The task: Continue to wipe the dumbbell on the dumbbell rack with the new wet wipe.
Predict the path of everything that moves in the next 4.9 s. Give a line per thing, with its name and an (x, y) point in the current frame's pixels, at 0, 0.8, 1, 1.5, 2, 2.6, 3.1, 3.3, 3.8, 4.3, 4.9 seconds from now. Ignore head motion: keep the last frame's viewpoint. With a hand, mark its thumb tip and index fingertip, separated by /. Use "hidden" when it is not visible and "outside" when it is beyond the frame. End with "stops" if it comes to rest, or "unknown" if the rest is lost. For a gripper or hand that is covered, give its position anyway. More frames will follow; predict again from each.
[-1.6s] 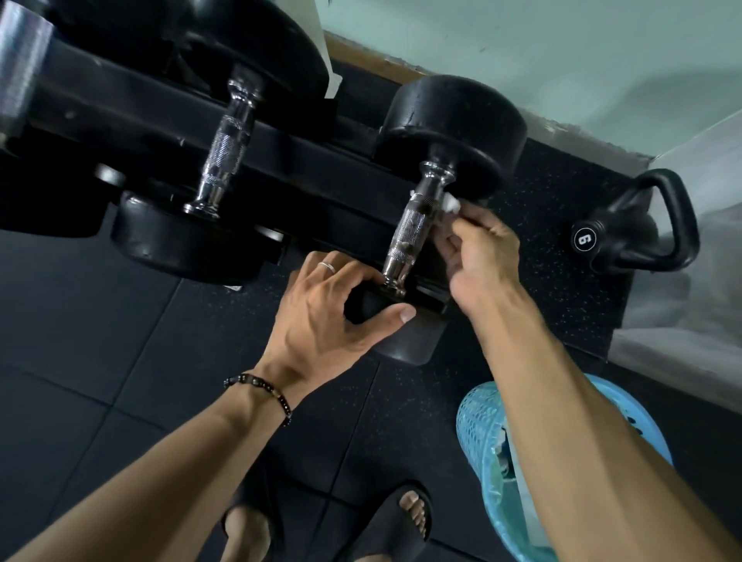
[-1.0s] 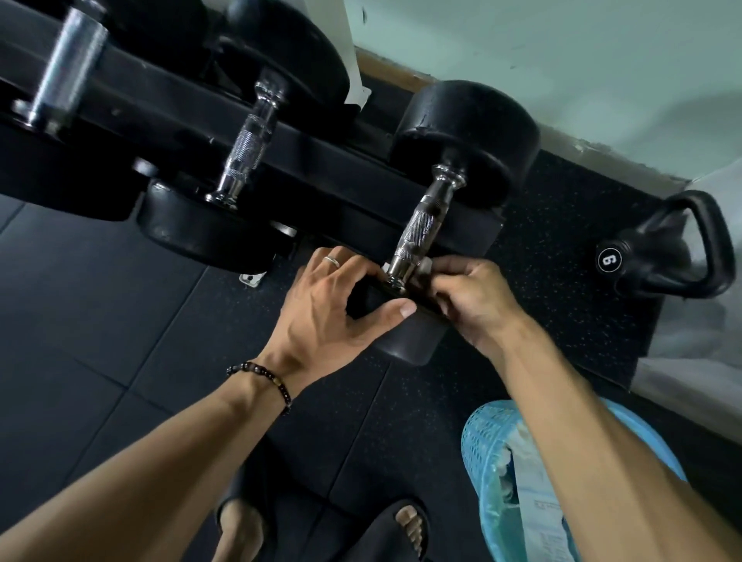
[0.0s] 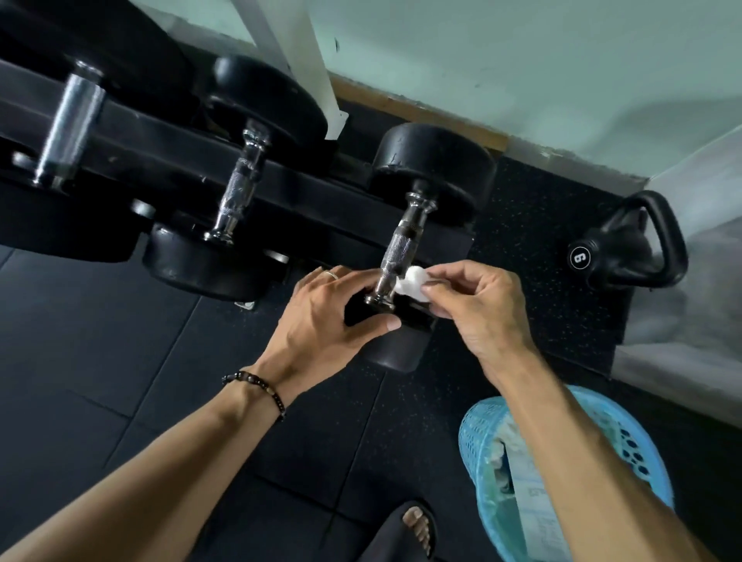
small white wet wipe: (413, 283) (418, 219) (414, 241) (419, 227) (412, 240) (403, 275) (395, 240) (381, 272) (384, 244) (391, 229) (396, 220)
left hand: (401, 313)/(390, 278) (426, 196)/(415, 200) (419, 217)/(410, 216) (422, 207)/(416, 204) (416, 225)/(407, 229) (404, 259)/(394, 259) (395, 236)/(391, 231) (387, 266)/(384, 264) (384, 249)/(391, 247) (392, 241)/(396, 230) (398, 226)/(399, 213)
right hand: (422, 285)/(422, 274) (412, 316)/(397, 302) (410, 317)/(391, 300) (397, 312)/(398, 295) (395, 312)/(396, 298) (396, 313)/(403, 299) (396, 312)/(404, 301) (397, 311)/(403, 301) (397, 314)/(400, 304) (398, 312)/(401, 303) (393, 308)/(402, 302)

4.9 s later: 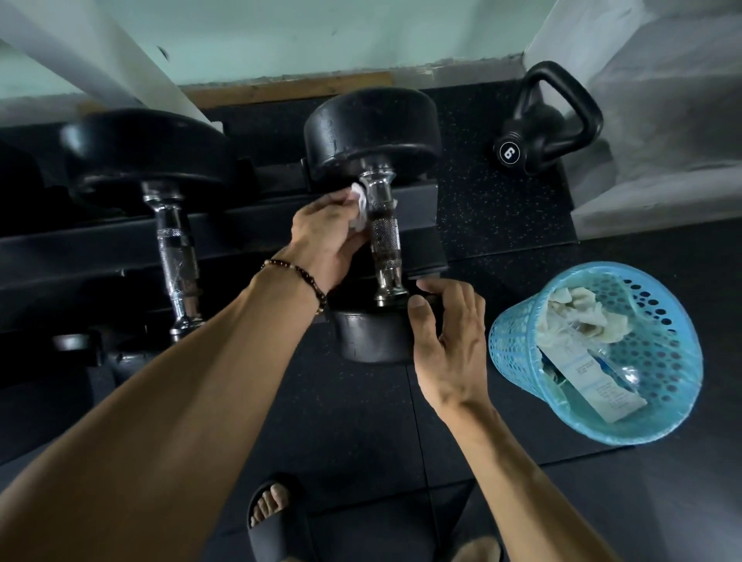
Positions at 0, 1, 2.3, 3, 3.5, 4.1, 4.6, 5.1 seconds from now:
small white wet wipe: (358, 206) (399, 274) (384, 268) (312, 312) (179, 307) (169, 260) (174, 242) (178, 309)
left hand: (362, 211)/(358, 198) (376, 278)/(400, 274) (388, 261)/(374, 256) (313, 308)/(300, 314) (119, 333)/(122, 334) (146, 351)/(140, 347) stops
right hand: (420, 296)/(415, 283) (419, 294)/(417, 288) (419, 294)/(416, 289) (346, 334)/(336, 303) (191, 310)/(171, 299) (189, 254)/(169, 253) (192, 242)/(181, 246) (190, 308)/(170, 323)

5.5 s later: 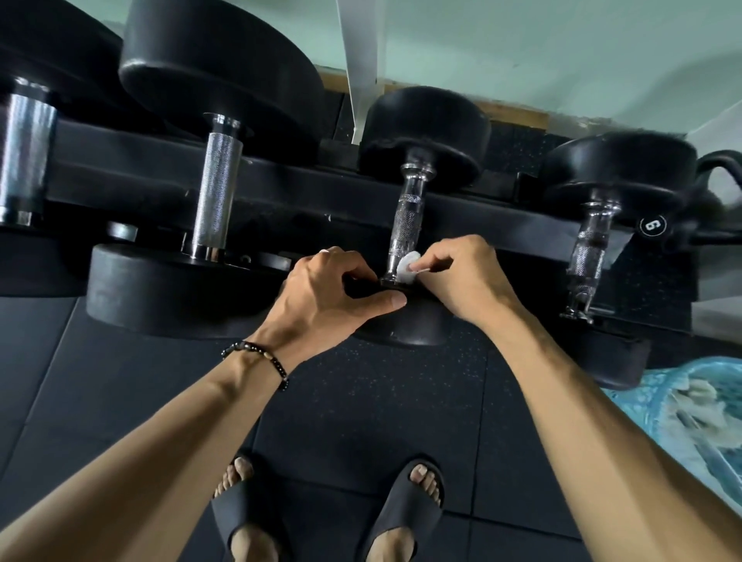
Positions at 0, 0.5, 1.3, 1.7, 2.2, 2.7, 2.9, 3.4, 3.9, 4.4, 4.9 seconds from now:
small white wet wipe: (407, 267) (427, 198) (425, 236) (428, 199) (417, 257) (430, 202) (421, 249) (431, 205) (397, 222) (435, 249) (416, 189)
left hand: (403, 296)/(379, 287) (404, 294)/(377, 286) (403, 294)/(377, 286) (402, 296)/(375, 284) (403, 296)/(376, 284) (403, 296)/(374, 284) (403, 296)/(376, 284) (403, 295)/(378, 283) (400, 295)/(375, 282) (412, 253)/(410, 240) (415, 185)/(423, 188)
right hand: (410, 270)/(410, 275) (416, 195)/(419, 185) (416, 226)/(418, 222) (420, 202)/(418, 195) (416, 274)/(407, 266) (421, 217)/(416, 194) (410, 273)/(400, 258) (424, 227)/(417, 208) (419, 251)/(391, 231) (440, 242)/(435, 229) (457, 276)/(454, 253)

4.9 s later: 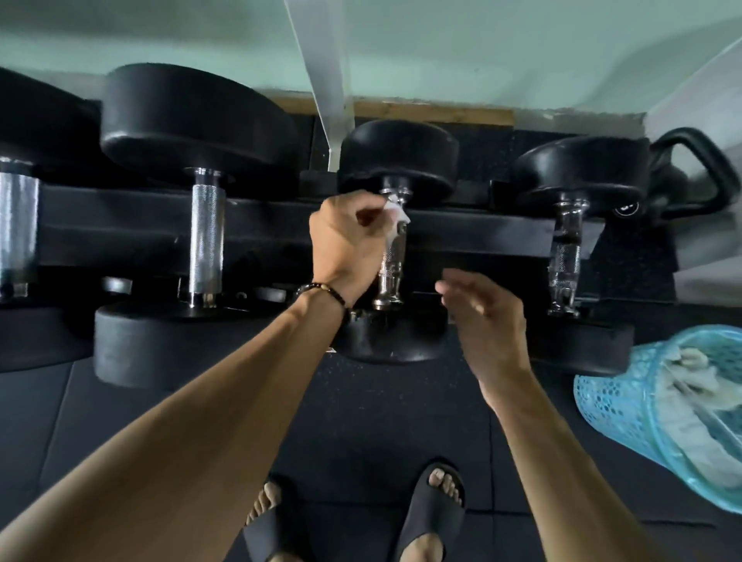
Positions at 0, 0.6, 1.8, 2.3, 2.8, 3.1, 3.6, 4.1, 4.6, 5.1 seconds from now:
small white wet wipe: (395, 214) (407, 240) (393, 235) (376, 257) (379, 234) (373, 264) (378, 213) (370, 262) (374, 275) (400, 211)
left hand: (394, 211)/(402, 213) (410, 239)/(402, 241) (403, 233)/(393, 236) (384, 247)/(375, 244) (384, 227)/(379, 219) (375, 266)/(376, 257) (380, 214)/(382, 204) (372, 267)/(379, 253) (369, 284)/(384, 269) (376, 237)/(399, 211)
right hand: (446, 290)/(439, 269) (424, 310)/(423, 286) (419, 311)/(421, 287) (420, 311)/(415, 294) stops

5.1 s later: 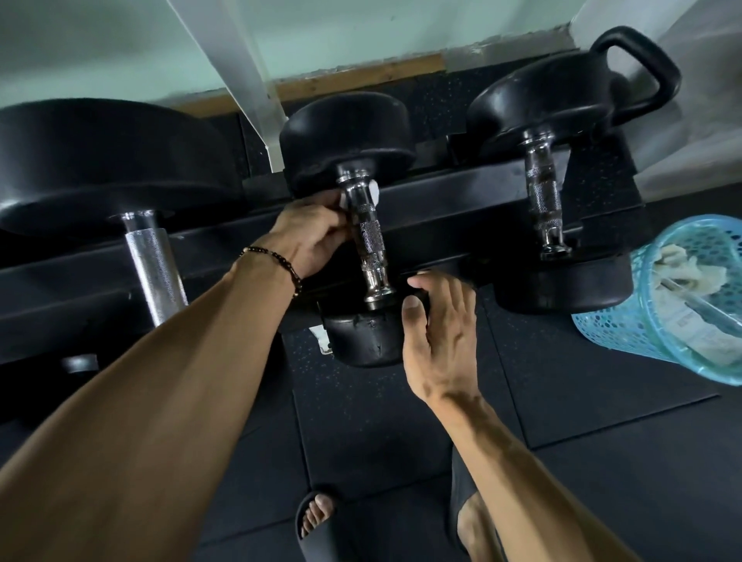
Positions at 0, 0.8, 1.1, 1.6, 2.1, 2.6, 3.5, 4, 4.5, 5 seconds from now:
small white wet wipe: (364, 195) (391, 270) (389, 246) (358, 276) (288, 295) (166, 294) (149, 289) (125, 282) (148, 342) (166, 339)
left hand: (347, 230)/(363, 196) (354, 283)/(389, 263) (354, 281)/(382, 258) (345, 294)/(359, 272) (281, 320)/(297, 289) (125, 367)/(132, 368) (97, 383)/(137, 388) (85, 389)/(136, 389) (99, 386)/(138, 389) (87, 387)/(140, 387)
right hand: (414, 294)/(408, 280) (414, 293)/(410, 282) (416, 296)/(411, 283) (414, 298)/(408, 287) (283, 309)/(283, 275) (161, 291)/(171, 276) (150, 280)/(165, 296) (118, 278)/(139, 284) (131, 342)/(160, 335) (164, 337)/(180, 330)

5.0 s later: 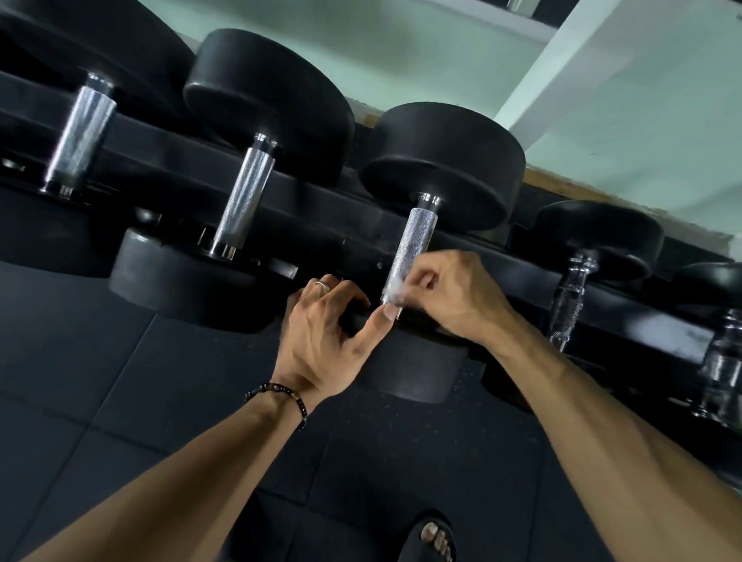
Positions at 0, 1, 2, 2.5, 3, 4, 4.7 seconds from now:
small white wet wipe: (397, 292) (408, 275) (425, 260) (416, 285) (437, 228) (428, 229) (407, 229)
right hand: (395, 290)/(412, 293) (419, 273)/(415, 278) (422, 265)/(417, 270) (417, 290)/(411, 288) (432, 235)/(418, 226) (432, 256)/(428, 233) (420, 250)/(407, 229)

